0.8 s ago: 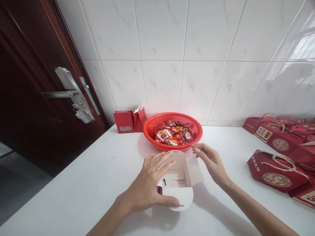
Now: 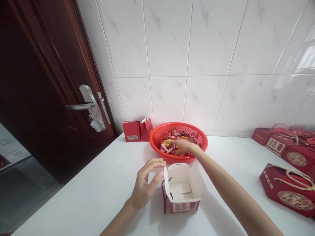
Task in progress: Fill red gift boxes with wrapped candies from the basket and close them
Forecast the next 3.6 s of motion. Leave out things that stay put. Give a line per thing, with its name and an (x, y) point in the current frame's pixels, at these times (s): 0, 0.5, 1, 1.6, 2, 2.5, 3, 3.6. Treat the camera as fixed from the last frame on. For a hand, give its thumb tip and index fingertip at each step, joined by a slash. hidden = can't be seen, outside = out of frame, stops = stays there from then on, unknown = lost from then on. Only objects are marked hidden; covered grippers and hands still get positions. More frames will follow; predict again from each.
handful of wrapped candies: hidden (185, 136) (186, 134) (186, 135) (182, 134) (183, 133) (191, 130) (189, 132)
left hand: (162, 171)/(166, 169) (162, 147)/(164, 149) (176, 143)/(180, 133) (173, 136)/(175, 138) (183, 139)/(181, 141) (181, 134)/(183, 136) (176, 149)/(178, 145) (176, 134)/(176, 129)
right hand: (175, 156)/(169, 146) (179, 140)/(183, 137) (183, 136)/(187, 134) (183, 136)/(187, 134) (181, 132)/(185, 132) (184, 128)/(183, 130) (190, 127)/(190, 128) (186, 131)/(188, 130)

